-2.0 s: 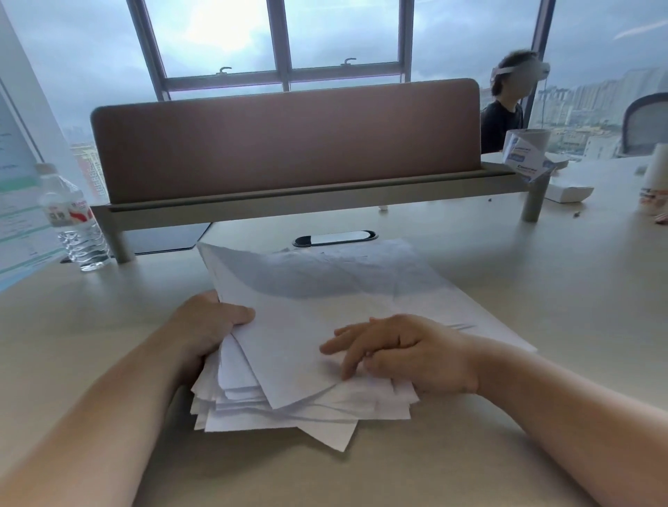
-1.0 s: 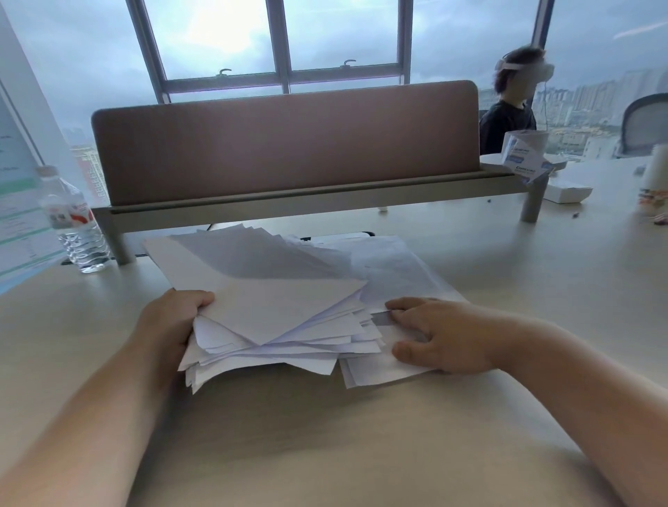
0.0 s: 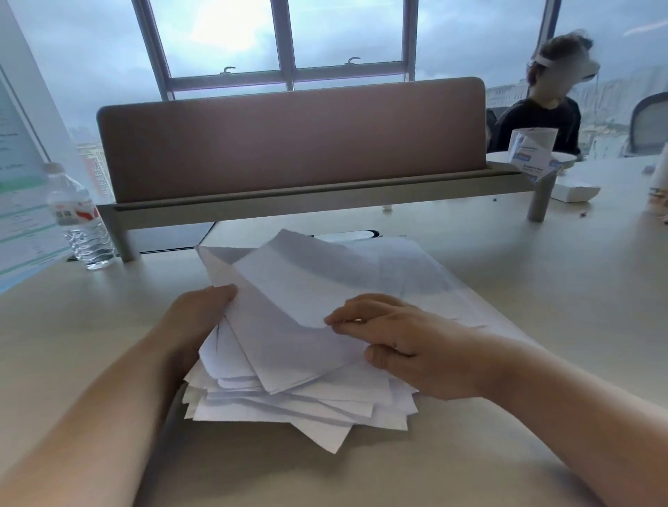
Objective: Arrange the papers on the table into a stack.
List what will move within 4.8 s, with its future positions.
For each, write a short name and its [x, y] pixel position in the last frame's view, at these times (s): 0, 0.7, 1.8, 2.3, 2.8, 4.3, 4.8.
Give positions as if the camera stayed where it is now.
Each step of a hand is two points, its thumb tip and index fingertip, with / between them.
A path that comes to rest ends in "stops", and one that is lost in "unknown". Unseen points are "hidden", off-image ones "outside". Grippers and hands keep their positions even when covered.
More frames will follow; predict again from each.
stack of white papers: [297, 350] [294, 320] [281, 308] [291, 321] [293, 324] [298, 329] [293, 324]
bunch of white sheets: [428, 287] [428, 287] [404, 295] [417, 300] [420, 304] [425, 293] [450, 209]
left hand: [235, 288]/[244, 298] [235, 301]/[231, 304] [223, 301]/[230, 303] [231, 312]/[229, 302] [237, 312]/[236, 303] [241, 316]/[240, 305] [228, 312]/[227, 308]
right hand: [367, 341]/[331, 320] [424, 319]/[415, 329] [412, 330]/[400, 307] [424, 307]/[462, 293] [427, 308]/[454, 291] [452, 291]/[458, 291] [507, 250]/[507, 242]

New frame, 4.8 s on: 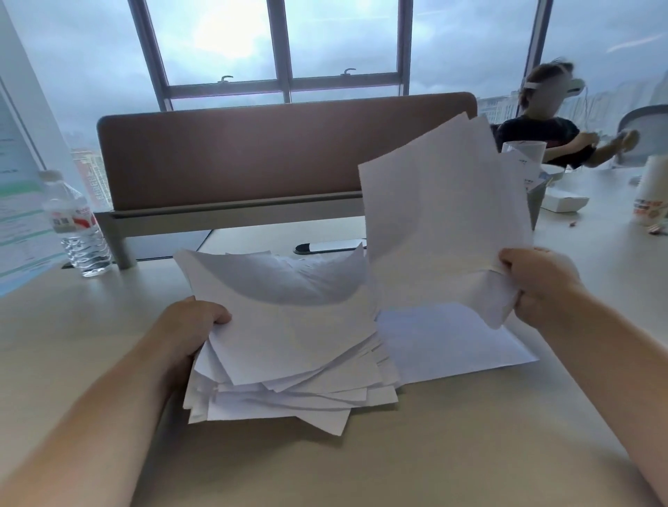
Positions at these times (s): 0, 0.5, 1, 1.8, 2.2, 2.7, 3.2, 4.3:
stack of white papers: [290, 332] [279, 354] [310, 351] [318, 355] [318, 354] [320, 354] [325, 356] [330, 372]
bunch of white sheets: [444, 220] [365, 292] [330, 348] hidden hidden hidden hidden hidden
white paper sheet: [444, 340] [444, 340] [444, 340] [443, 317] [446, 315] [442, 240] [469, 180] [351, 367]
left hand: [226, 321]/[225, 316] [240, 325]/[244, 317] [258, 324]/[255, 321] [247, 326]/[250, 321] [248, 325]/[250, 320] [250, 326]/[250, 320] [252, 329]/[257, 318] [256, 328]/[261, 318]
right hand: [499, 260]/[499, 252] [427, 286]/[420, 287] [385, 323]/[365, 313] [444, 315]/[479, 302] [451, 303]/[473, 285] [474, 247]/[474, 226] [519, 216]/[515, 208] [393, 315]/[395, 291]

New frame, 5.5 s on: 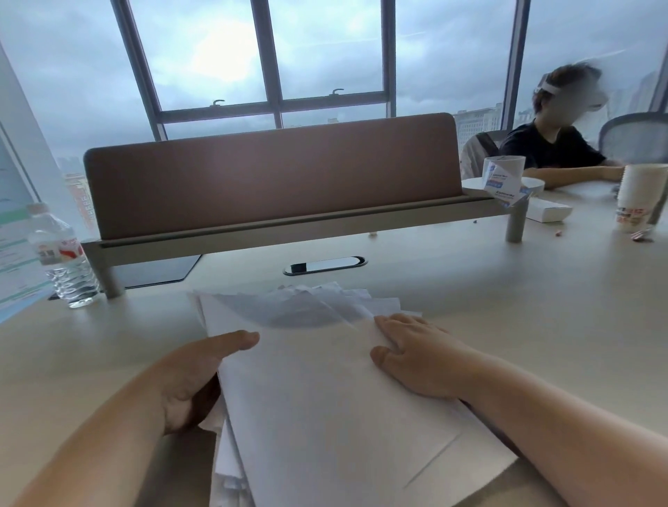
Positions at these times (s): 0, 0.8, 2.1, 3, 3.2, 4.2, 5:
stack of white papers: [339, 397] [272, 315] [344, 363] [340, 370] [330, 374] [313, 372] [327, 376]
left hand: [271, 347]/[272, 357] [222, 322]/[223, 313] [225, 347]/[198, 346] [246, 345]/[217, 339] [239, 349]/[210, 358] [229, 319]/[245, 321] [254, 362]/[254, 353]
right hand: [372, 346]/[375, 316] [412, 286]/[405, 296] [447, 318]/[446, 297] [416, 322]/[439, 317] [408, 327]/[426, 305] [394, 334]/[413, 313] [409, 327]/[426, 322]

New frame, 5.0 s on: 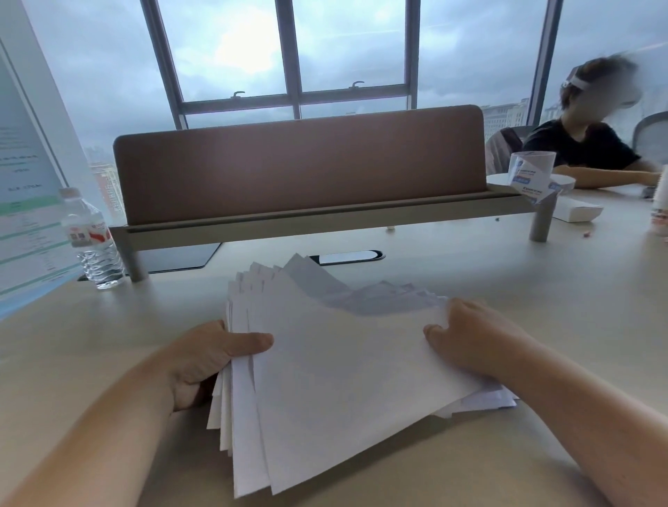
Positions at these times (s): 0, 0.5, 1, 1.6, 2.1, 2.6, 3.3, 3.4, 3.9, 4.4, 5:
stack of white papers: [344, 366] [318, 301] [337, 288] [350, 221] [346, 265] [348, 281] [349, 285] [346, 288] [348, 303] [352, 318] [344, 312]
left hand: [274, 348]/[273, 340] [240, 298]/[238, 291] [237, 282]/[242, 267] [230, 263]/[239, 256] [239, 275]/[240, 266] [187, 264]/[223, 265] [216, 278]/[229, 289] [216, 276]/[224, 279] [239, 281]/[229, 264] [241, 288]/[228, 274] [234, 278]/[223, 266]
right hand: [428, 322]/[446, 319] [440, 295]/[450, 304] [438, 277]/[448, 255] [473, 236]/[499, 209] [456, 270]/[469, 249] [448, 269]/[471, 240] [447, 265]/[467, 230] [444, 265]/[467, 224] [436, 276]/[460, 224] [430, 286]/[465, 224] [440, 303]/[423, 308]

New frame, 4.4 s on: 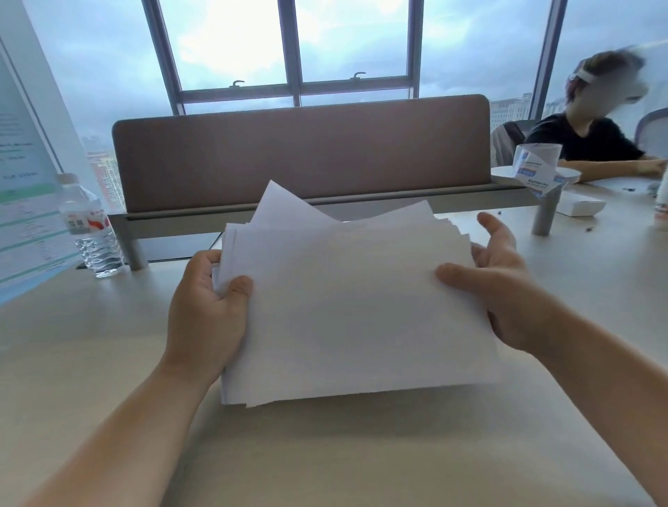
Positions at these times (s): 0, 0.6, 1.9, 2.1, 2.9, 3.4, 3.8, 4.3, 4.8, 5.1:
stack of white papers: [355, 308] [346, 302] [358, 347] [357, 357] [361, 375] stops
few white sheets: hidden hidden [330, 258] [330, 258] [330, 258] [330, 258] [330, 258] [330, 258] [330, 258] [315, 265]
left hand: [244, 276]/[231, 261] [237, 266]/[226, 253] [257, 328]/[241, 340] [260, 311]/[239, 330] [313, 335]/[294, 298] [354, 424]/[356, 329] [336, 356]/[333, 313] [338, 354]/[333, 308] [333, 347]/[328, 314] [333, 346]/[328, 314]
right hand: [436, 276]/[472, 214] [446, 293]/[429, 298] [436, 306]/[456, 287] [428, 309]/[442, 283] [360, 277]/[367, 263] [340, 270]/[346, 267] [350, 259]/[345, 251] [323, 257]/[343, 237] [324, 251]/[344, 246] [323, 251]/[341, 247]

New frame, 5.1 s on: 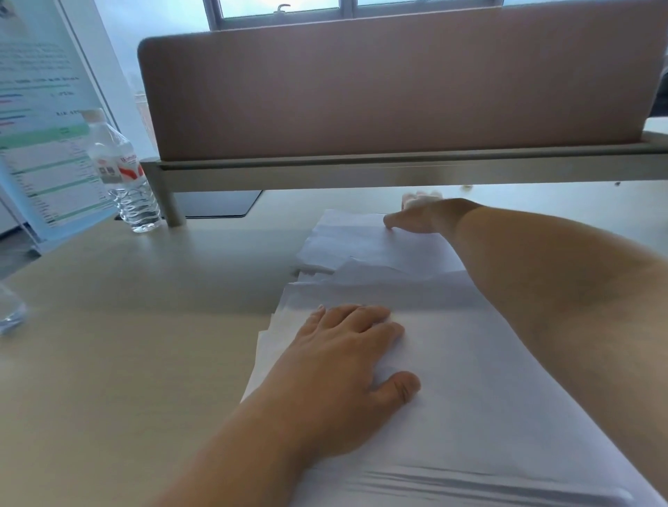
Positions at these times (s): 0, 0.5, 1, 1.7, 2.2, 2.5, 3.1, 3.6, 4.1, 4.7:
few white sheets: [381, 243] [383, 241] [387, 229] [431, 356] [457, 408] [480, 378] hidden hidden hidden hidden
few white sheets: hidden hidden hidden [422, 269] [422, 269] [422, 269] [394, 255] [413, 254] [415, 251] [416, 246]
left hand: [416, 373]/[403, 318] [415, 370]/[404, 316] [412, 368]/[405, 315] [359, 358]/[358, 325] [268, 271]/[285, 275] [454, 496]/[455, 371] [432, 392]/[426, 336] [422, 386]/[417, 335] stops
right hand: [386, 222]/[405, 215] [385, 226]/[399, 217] [409, 214]/[407, 209] [503, 369]/[461, 369] outside/[424, 417] [417, 259]/[411, 246] [391, 254]/[410, 233] [413, 248]/[420, 235] [412, 265]/[421, 237] [425, 253]/[426, 233]

